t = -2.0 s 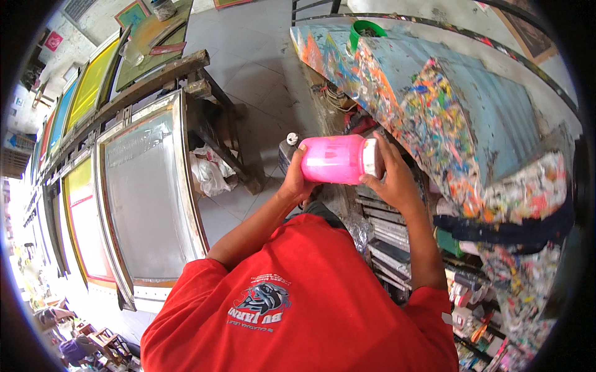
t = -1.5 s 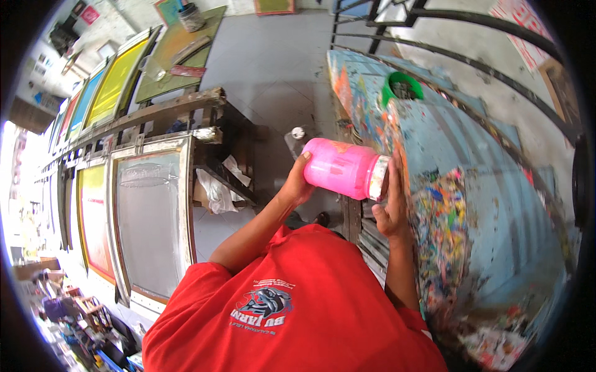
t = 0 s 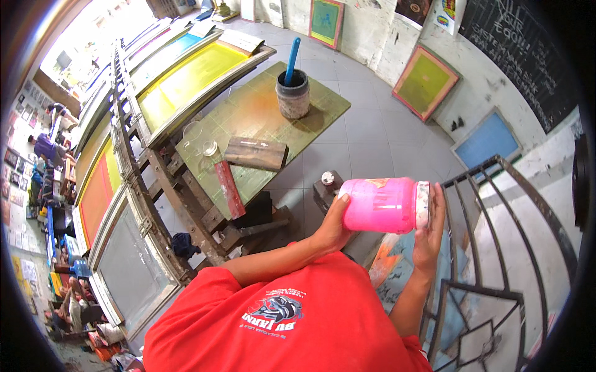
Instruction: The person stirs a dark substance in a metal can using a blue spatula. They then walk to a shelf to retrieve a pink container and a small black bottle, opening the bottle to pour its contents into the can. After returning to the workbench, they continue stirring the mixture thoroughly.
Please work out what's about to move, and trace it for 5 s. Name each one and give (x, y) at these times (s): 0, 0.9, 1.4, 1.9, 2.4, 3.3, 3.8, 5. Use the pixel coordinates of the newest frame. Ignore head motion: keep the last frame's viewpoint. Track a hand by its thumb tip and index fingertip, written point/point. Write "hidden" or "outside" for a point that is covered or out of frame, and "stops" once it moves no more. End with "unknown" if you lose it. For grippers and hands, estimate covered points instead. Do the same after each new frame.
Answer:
pink jar with white lid: (384, 206) (393, 81) (336, 38) (291, 56) (286, 60) stops
black plastic bottle with handle: (326, 193) (362, 101) (352, 82) (351, 112) (347, 103) (348, 99) (326, 111) (346, 95)
small white bottle cap: (328, 178) (361, 93) (342, 80) (338, 114) (335, 108) (330, 100) (300, 102) hidden
left hand: (345, 194)/(361, 189) (372, 97)/(383, 105) (372, 85)/(373, 93) (368, 113)/(373, 118) (361, 104)/(367, 112) (365, 86)/(354, 102) (348, 112)/(321, 133) (362, 101)/(334, 117)
right hand: (418, 228)/(439, 186) (405, 55)/(400, 44) (338, 38)/(327, 17) (290, 60)/(274, 40) (293, 55)/(270, 41) (358, 101)/(325, 114) (344, 102)/(306, 106) (325, 78)/(320, 74)

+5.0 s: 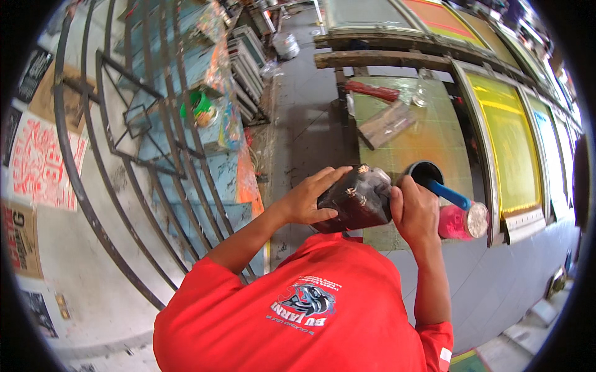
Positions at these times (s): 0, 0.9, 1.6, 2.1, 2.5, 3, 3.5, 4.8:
black plastic bottle with handle: (357, 199) (316, 215) (316, 199) (332, 180) (318, 178) (309, 191) (352, 159) (317, 194)
left hand: (339, 218)/(346, 166) (288, 223)/(318, 180) (289, 193)/(326, 176) (310, 199)/(316, 142) (291, 185)/(314, 144) (292, 161)/(336, 172) (323, 162)/(349, 133) (314, 155)/(342, 172)
right hand: (391, 188)/(402, 194) (340, 213)/(357, 206) (347, 197)/(365, 191) (365, 155)/(378, 160) (349, 155)/(364, 154) (328, 192)/(351, 176) (399, 137)/(410, 138) (358, 200)/(353, 169)

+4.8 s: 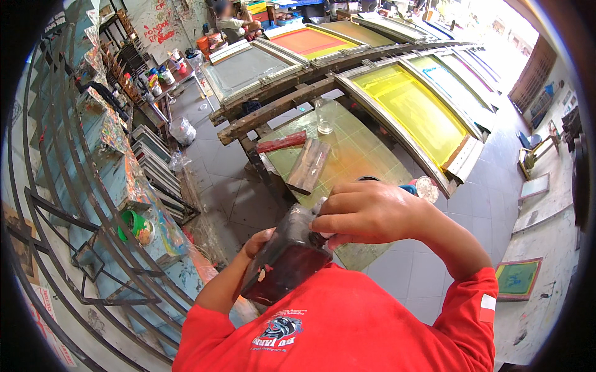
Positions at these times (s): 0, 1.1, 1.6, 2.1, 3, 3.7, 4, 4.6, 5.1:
black plastic bottle with handle: (287, 258) (305, 191) (324, 187) (327, 186) (324, 189) (327, 187) (326, 187) (328, 188) (323, 197)
small white bottle cap: hidden (382, 245) (384, 240) (389, 234) stops
left hand: (266, 228)/(296, 229) (285, 217)/(293, 166) (304, 212)/(320, 161) (309, 211)/(324, 162) (306, 214)/(319, 166) (308, 211)/(325, 164) (307, 214)/(322, 164) (310, 212)/(323, 164) (310, 228)/(303, 181)
right hand: (334, 246)/(318, 228) (377, 250)/(378, 239) (381, 245)/(380, 234) (386, 240)/(386, 229) (385, 241)/(383, 232) (385, 240)/(384, 230) (385, 240)/(384, 230) (386, 240)/(386, 229) (388, 242)/(390, 226)

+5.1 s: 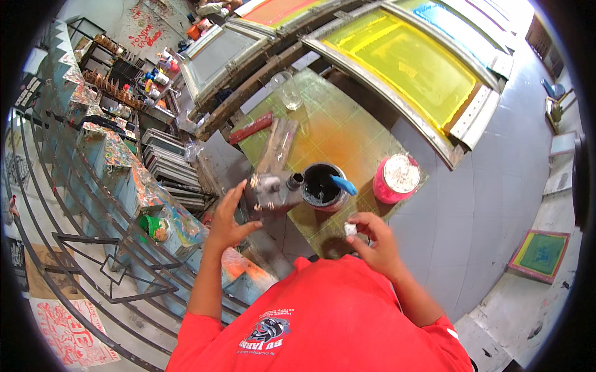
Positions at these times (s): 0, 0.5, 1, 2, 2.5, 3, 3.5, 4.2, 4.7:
black plastic bottle with handle: (271, 193) (286, 245) (258, 273) (201, 286) (206, 262) (208, 259) (210, 261) (172, 256) hidden
small white bottle cap: (350, 229) (302, 238) (249, 257) (198, 271) (198, 254) (200, 255) (197, 260) (162, 253) hidden
left hand: (261, 226)/(244, 181) (277, 271)/(258, 231) (251, 294)/(237, 256) (225, 290)/(206, 278) (218, 262)/(209, 269) (217, 258)/(212, 267) (213, 258)/(212, 272) (197, 197)/(220, 179) (292, 192)/(294, 160)
right hand: (349, 240)/(351, 222) (316, 250)/(301, 235) (277, 280)/(264, 270) (208, 281)/(191, 270) (237, 266)/(226, 253) (229, 256)/(221, 245) (220, 258)/(223, 246) (264, 264)/(267, 250) (311, 269)/(313, 251)

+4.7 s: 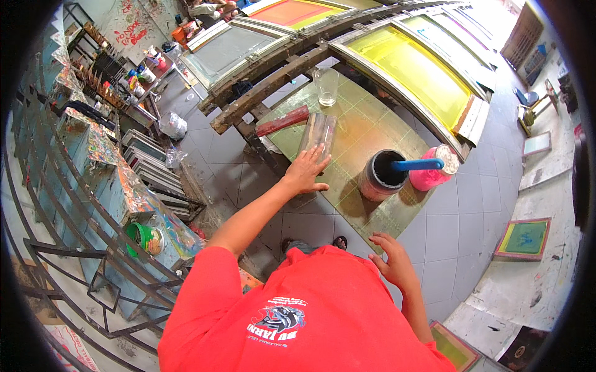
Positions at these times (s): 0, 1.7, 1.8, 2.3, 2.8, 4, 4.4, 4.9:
dark blue rag: (242, 88) (257, 108) (256, 132) (266, 167) (306, 154) (315, 161) (307, 171) (312, 158)
left hand: (327, 187)/(330, 155) (250, 99)/(250, 89) (261, 126)/(267, 122) (247, 127)/(272, 134) (317, 141)/(326, 132) (320, 144)/(331, 133) (323, 142)/(334, 135) (324, 141)/(336, 135)
right hand: (371, 258)/(372, 239) (268, 112)/(285, 87) (249, 135)/(256, 115) (272, 173)/(270, 158) (304, 161)/(312, 147) (315, 160)/(322, 153) (311, 175)/(312, 167) (313, 164)/(314, 159)

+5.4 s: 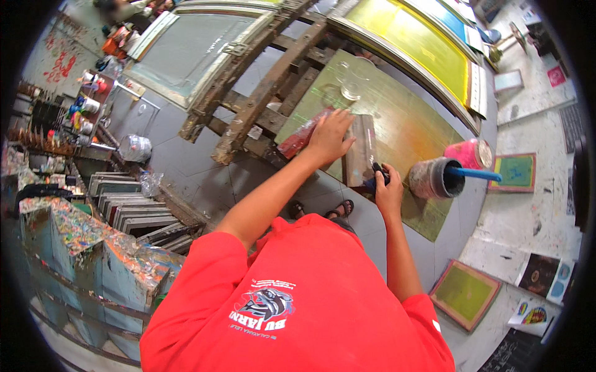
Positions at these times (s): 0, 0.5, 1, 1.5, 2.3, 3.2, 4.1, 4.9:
dark blue rag: (377, 178) (366, 178) (345, 183) (348, 198) (355, 203) (371, 209) (372, 213) (338, 206)
wide brown wooden squeegee: (359, 151) (356, 141) (238, 117) (233, 128) (227, 124) stops
narrow red squeegee: (300, 139) (300, 139) (300, 139) (300, 139) (311, 126) (275, 67) (273, 73) (273, 73)
clear glass mug: (355, 80) (355, 80) (355, 80) (355, 80) (355, 80) (355, 80) (353, 92) (217, 278)
left hand: (351, 142)/(350, 120) (356, 168)/(341, 145) (225, 129)/(223, 106) (217, 139)/(212, 122) (310, 137)/(298, 115) (281, 77)/(263, 62) (355, 109)/(350, 73) (232, 270)/(209, 284)
right hand: (377, 173)/(383, 165) (359, 176)/(371, 166) (337, 182)/(339, 167) (342, 195)/(342, 186) (350, 199)/(351, 191) (367, 206)/(367, 200) (368, 209)/(367, 203) (330, 206)/(327, 202)

